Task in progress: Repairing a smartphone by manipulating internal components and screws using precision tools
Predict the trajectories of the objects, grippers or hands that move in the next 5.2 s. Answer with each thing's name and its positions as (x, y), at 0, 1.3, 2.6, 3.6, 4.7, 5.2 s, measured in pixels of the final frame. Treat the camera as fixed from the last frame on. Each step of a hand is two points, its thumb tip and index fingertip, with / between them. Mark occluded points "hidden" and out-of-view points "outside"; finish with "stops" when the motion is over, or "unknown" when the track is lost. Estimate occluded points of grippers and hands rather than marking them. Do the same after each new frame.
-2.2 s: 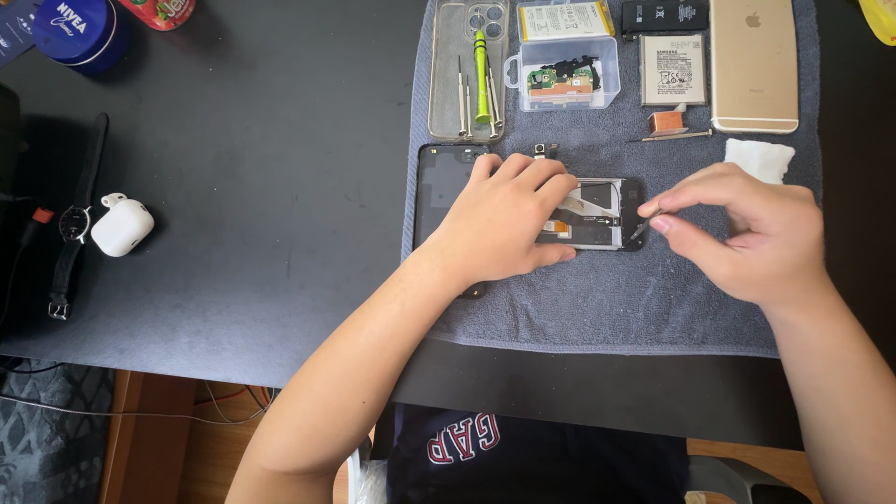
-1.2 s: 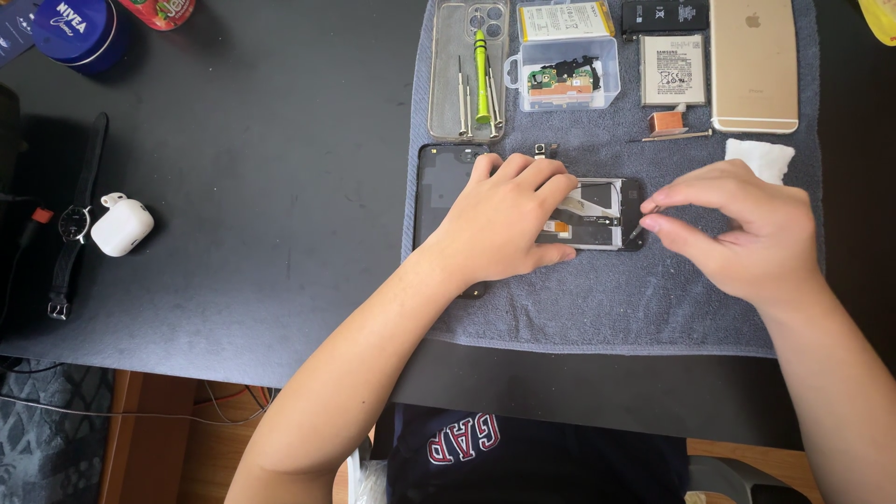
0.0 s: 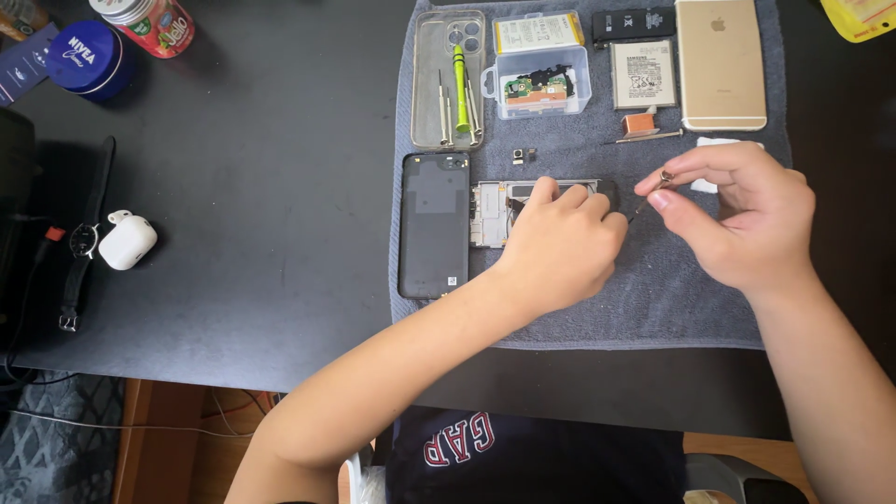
small silver precision screwdriver: (648, 199) (659, 191) (676, 184) hidden hidden hidden
black plastic speaker cover: (608, 190) (608, 190) (608, 190) (602, 219) (621, 237) (619, 236)
left hand: (603, 242)/(597, 240) (600, 239)/(608, 252) (556, 78)/(567, 65) (509, 258)/(521, 183) (588, 233)/(614, 226) (602, 231)/(619, 226)
right hand: (654, 192)/(673, 174) (665, 180)/(684, 164) (679, 171)/(680, 157) (609, 267)/(593, 189) (611, 265)/(605, 173) (613, 264)/(602, 168)

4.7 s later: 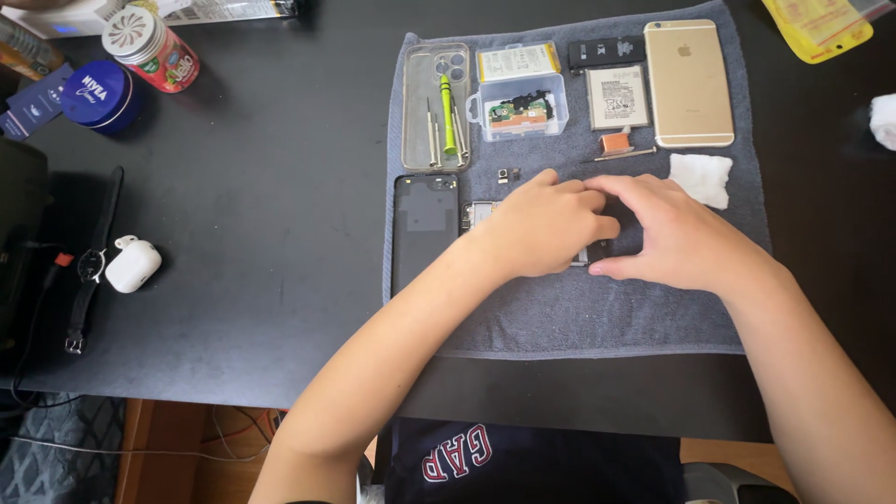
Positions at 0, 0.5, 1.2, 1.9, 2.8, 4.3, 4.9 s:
left hand: (575, 246)/(599, 239) (588, 244)/(604, 239) (588, 249)/(606, 241) (609, 249)/(602, 251) (609, 239)/(597, 248) (611, 242)/(603, 247) (591, 219)/(577, 229)
right hand: (596, 277)/(586, 189) (598, 275)/(583, 185) (602, 273)/(586, 178) (608, 273)/(586, 168) (616, 272)/(593, 163) (627, 280)/(591, 161) (607, 270)/(589, 194)

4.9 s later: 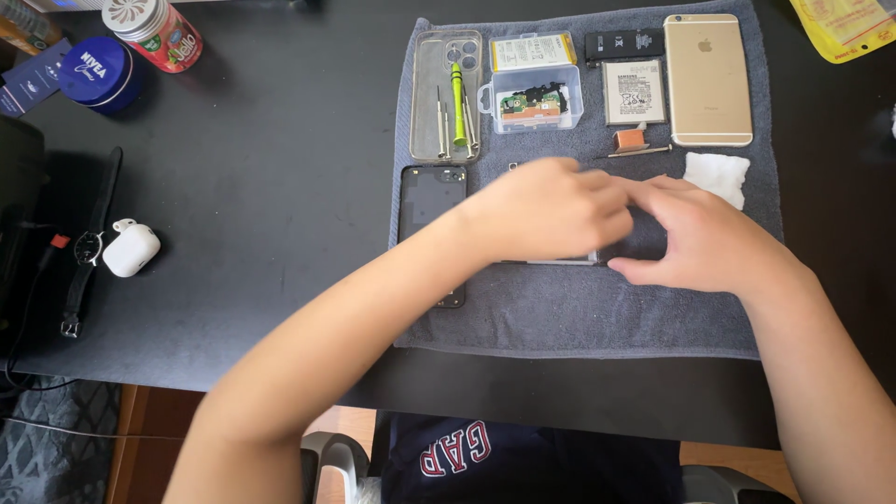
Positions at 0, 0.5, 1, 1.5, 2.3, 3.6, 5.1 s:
small silver precision screwdriver: hidden hidden (652, 201) (663, 176) stops
black plastic speaker cover: hidden (606, 216) (618, 195) (635, 182) (524, 95) (534, 95) (534, 95)
left hand: (605, 217)/(590, 226) (512, 220)/(504, 223) (520, 275)/(532, 199) (523, 279)/(541, 206) (528, 285)/(542, 214) (539, 260)/(550, 208) (600, 231)/(603, 239)
right hand: (618, 270)/(601, 191) (625, 254)/(612, 234) (654, 193)/(649, 199) (682, 182)/(683, 181) (561, 87)/(560, 92) (624, 272)/(613, 235) (625, 258)/(616, 243)

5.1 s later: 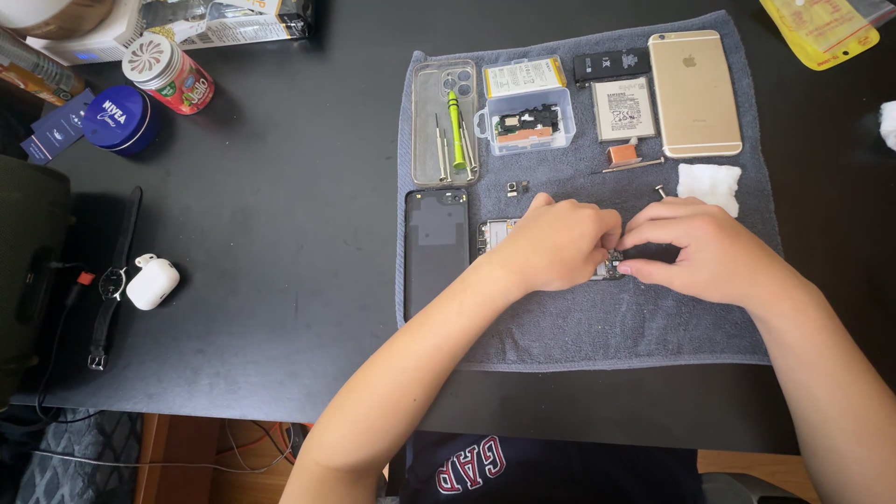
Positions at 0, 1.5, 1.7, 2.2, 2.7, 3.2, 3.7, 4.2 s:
left hand: (600, 244)/(604, 252) (602, 258)/(610, 252) (603, 250)/(606, 245) (608, 239)/(602, 258) (620, 244)/(601, 260) (610, 240)/(598, 254) (607, 260)/(602, 251) (579, 248)/(595, 242)
right hand: (626, 269)/(617, 254) (626, 269)/(625, 264) (626, 269)/(627, 263) (630, 269)/(629, 263) (631, 269)/(628, 260) (628, 269)/(633, 265) (629, 271)/(635, 267) (627, 271)/(621, 252)

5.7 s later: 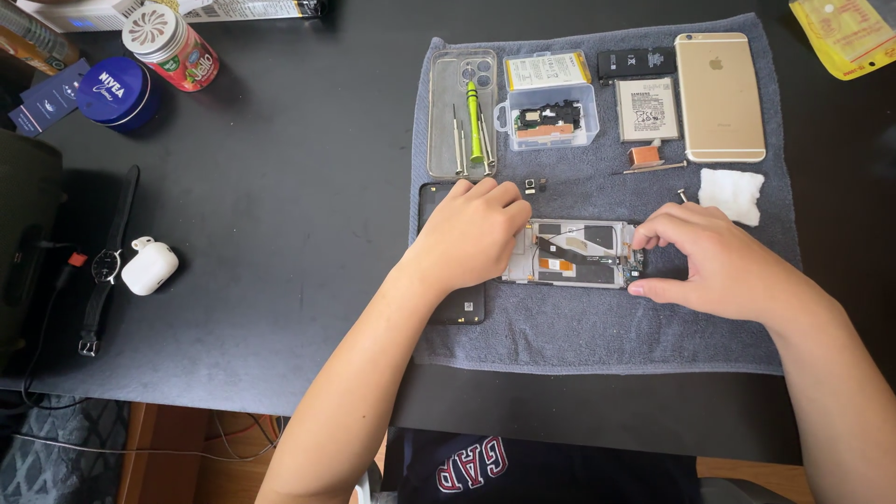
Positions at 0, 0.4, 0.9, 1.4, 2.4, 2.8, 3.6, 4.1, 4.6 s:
right hand: (638, 295)/(639, 256) (638, 291)/(630, 266) (631, 292)/(628, 263) (631, 294)/(630, 264) (659, 269)/(633, 260) (664, 274)/(646, 260) (665, 283)/(653, 268) stops

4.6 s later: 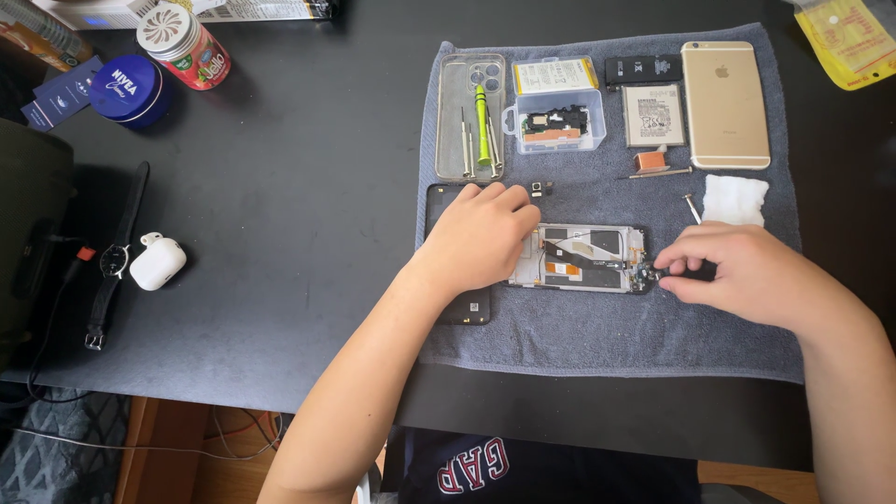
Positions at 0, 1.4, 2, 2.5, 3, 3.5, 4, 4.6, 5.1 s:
small charging port circuit board: (648, 273) (565, 117) stops
white cleaning wipe: (735, 200) (735, 200) (735, 200) (738, 208) (648, 237) (622, 260) (630, 257) (644, 253) (697, 225)
left hand: (508, 231)/(513, 235) (514, 231)/(524, 231) (517, 232)/(534, 225) (517, 224)/(533, 216) (603, 275)/(610, 247) (610, 270)/(613, 253) (607, 260)/(614, 246) (603, 278)/(622, 262) (599, 283)/(626, 224)
right hand: (669, 289)/(662, 279) (617, 122)/(613, 109) (781, 176)/(776, 169) (745, 210)/(761, 209) (666, 246)/(671, 239) (644, 273)/(636, 234) (647, 265)/(647, 248) (689, 255)/(669, 226) (687, 238)/(687, 213)

